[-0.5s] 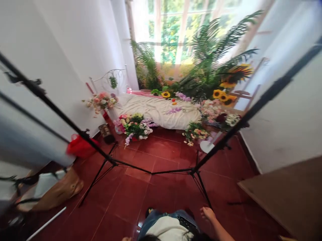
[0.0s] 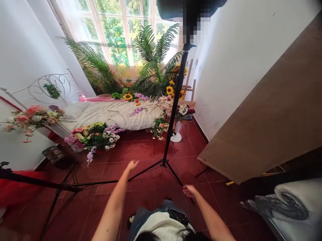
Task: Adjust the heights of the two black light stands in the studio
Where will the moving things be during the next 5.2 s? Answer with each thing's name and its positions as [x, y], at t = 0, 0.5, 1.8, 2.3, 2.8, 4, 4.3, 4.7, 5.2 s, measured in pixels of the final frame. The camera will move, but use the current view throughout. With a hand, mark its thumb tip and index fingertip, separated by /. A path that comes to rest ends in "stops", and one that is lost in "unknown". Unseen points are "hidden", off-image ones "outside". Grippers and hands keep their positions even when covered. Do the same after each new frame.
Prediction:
black light stand with boxy LED light: [175, 104] [177, 99] [170, 102] [170, 103] [169, 107] [170, 123] stops
right hand: [185, 185]/[185, 188] [181, 133]/[178, 139] [179, 130]/[181, 136] [177, 130]/[180, 135] [177, 133]/[178, 133] [178, 129]/[175, 133] stops

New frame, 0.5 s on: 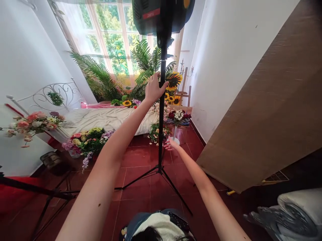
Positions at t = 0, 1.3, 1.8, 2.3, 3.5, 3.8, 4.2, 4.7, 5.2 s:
black light stand with boxy LED light: [162, 104] [160, 108] [160, 109] [160, 112] [160, 127] stops
right hand: [169, 137]/[166, 143] [166, 134]/[168, 140] [164, 134]/[167, 140] [164, 137]/[166, 138] [165, 134]/[163, 138] [165, 133]/[163, 140] [166, 134]/[163, 140] [167, 135]/[164, 139] [162, 136]/[167, 137]

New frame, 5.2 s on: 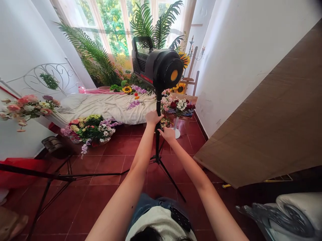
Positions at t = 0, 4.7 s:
black light stand with dome reflector lamp: [28, 172] outside
left hand: [163, 114]/[158, 114] outside
right hand: [158, 130]/[164, 131] outside

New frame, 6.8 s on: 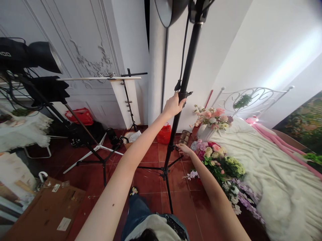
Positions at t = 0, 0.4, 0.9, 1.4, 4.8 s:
black light stand with dome reflector lamp: [176, 120] [174, 130] [173, 136] [171, 137] outside
left hand: [186, 99]/[182, 92] [177, 132]/[174, 126] [175, 137]/[173, 132] [175, 138]/[172, 132] unknown

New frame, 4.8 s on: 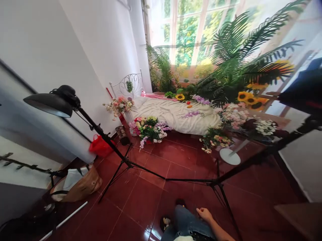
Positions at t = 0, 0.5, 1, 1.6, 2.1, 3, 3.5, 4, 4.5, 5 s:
black light stand with boxy LED light: [267, 151] [267, 151] [267, 151] [271, 142] [265, 141] [270, 141] [278, 142] [265, 141] [284, 114] [283, 108]

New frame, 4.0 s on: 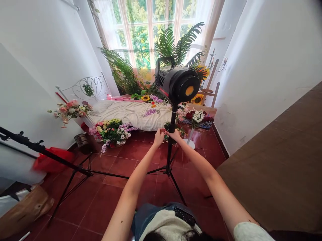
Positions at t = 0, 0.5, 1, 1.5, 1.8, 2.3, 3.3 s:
black light stand with boxy LED light: [172, 127] [175, 105] [174, 101] [173, 105] stops
left hand: [163, 132]/[165, 129] [178, 130]/[175, 131] stops

